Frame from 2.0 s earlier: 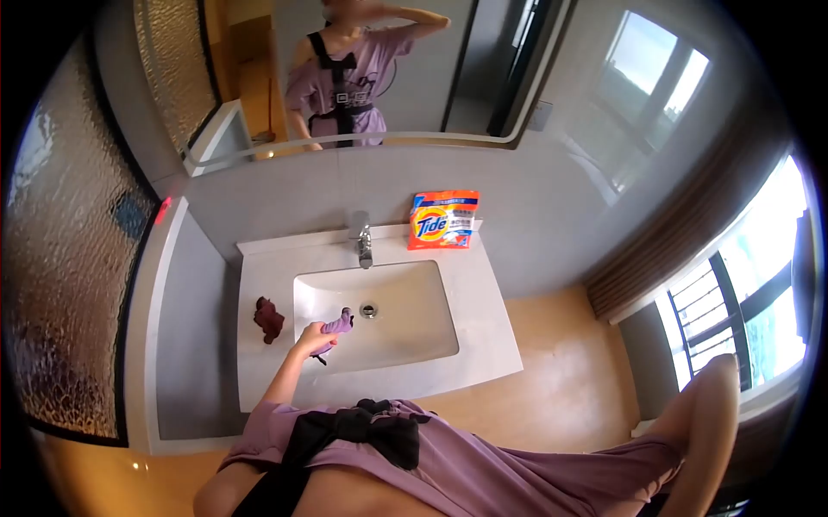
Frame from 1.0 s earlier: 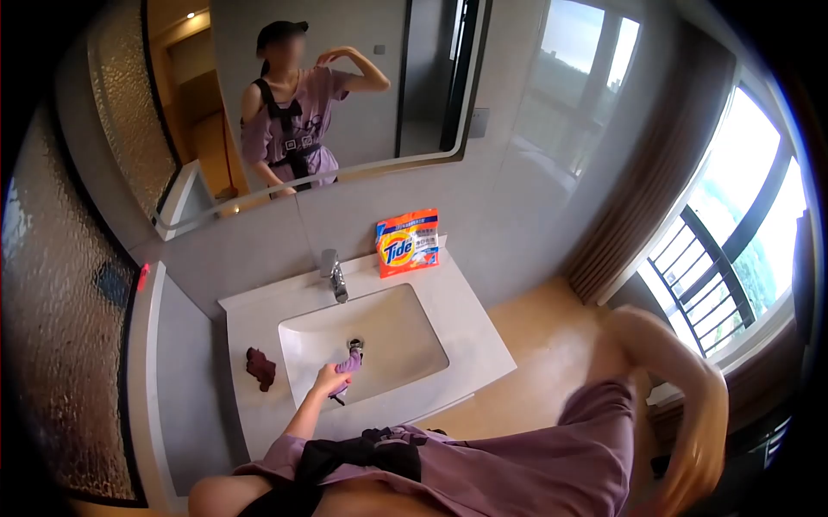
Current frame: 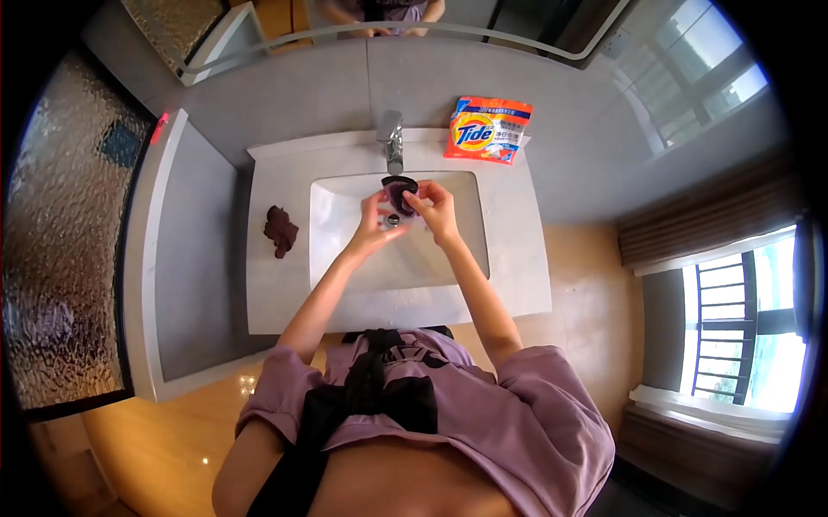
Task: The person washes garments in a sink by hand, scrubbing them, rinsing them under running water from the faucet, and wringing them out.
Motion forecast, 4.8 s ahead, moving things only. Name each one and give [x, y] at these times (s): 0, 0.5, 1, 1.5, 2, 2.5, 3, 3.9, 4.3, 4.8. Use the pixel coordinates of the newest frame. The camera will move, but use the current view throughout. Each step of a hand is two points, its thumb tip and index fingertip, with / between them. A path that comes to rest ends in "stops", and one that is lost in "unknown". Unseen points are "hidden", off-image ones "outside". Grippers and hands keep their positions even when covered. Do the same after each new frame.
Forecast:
purple and black garment: [399, 196] [398, 228] [379, 200] [386, 186] [385, 150] [408, 222] [400, 192] [428, 216] [405, 198] [361, 206]
left hand: [403, 228]/[385, 193] [398, 205]/[393, 183] [354, 183]/[357, 183] [351, 165]/[349, 166] [322, 143]/[318, 144] [368, 194]/[374, 200] [390, 208]/[396, 212] [400, 179]/[405, 183] [370, 174]/[374, 180] [327, 187]/[330, 192]
right hand: [409, 194]/[412, 190] [417, 210]/[415, 189] [455, 201]/[448, 193] [409, 196]/[410, 188] [465, 149]/[462, 137] [440, 188]/[426, 173] [417, 163]/[394, 137] [436, 201]/[442, 193] [432, 197]/[436, 202] [398, 185]/[394, 184]

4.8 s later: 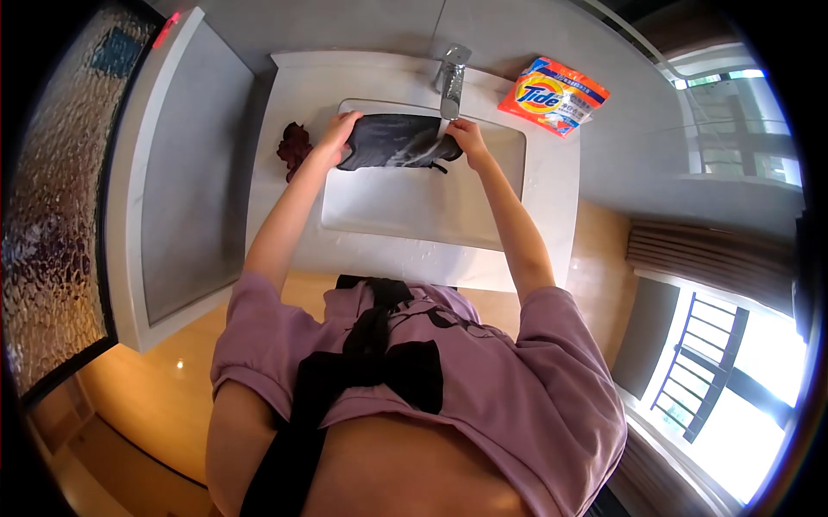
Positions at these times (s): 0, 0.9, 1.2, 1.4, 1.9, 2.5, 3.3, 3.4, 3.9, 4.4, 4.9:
purple and black garment: [397, 141] [450, 156] [439, 158] [438, 164] [433, 168] [431, 158] [441, 160] [446, 160] [446, 164] [453, 168] [429, 163]
left hand: [363, 113]/[365, 119] [427, 170]/[434, 169] [409, 148]/[427, 159] [411, 147]/[427, 161] [429, 145]/[439, 147] [424, 135]/[431, 141] [438, 134]/[445, 137] [436, 134]/[444, 137] [442, 144]/[447, 150] [433, 169]/[435, 171] [414, 148]/[428, 158]
right hand: [445, 127]/[440, 125] [472, 131]/[460, 127] [469, 125]/[459, 126] [444, 132]/[442, 137] [446, 140]/[447, 145] [448, 137]/[450, 143] [438, 126]/[443, 129] [446, 129]/[449, 132] [454, 128]/[457, 133] [474, 137]/[466, 147] [447, 133]/[442, 137]

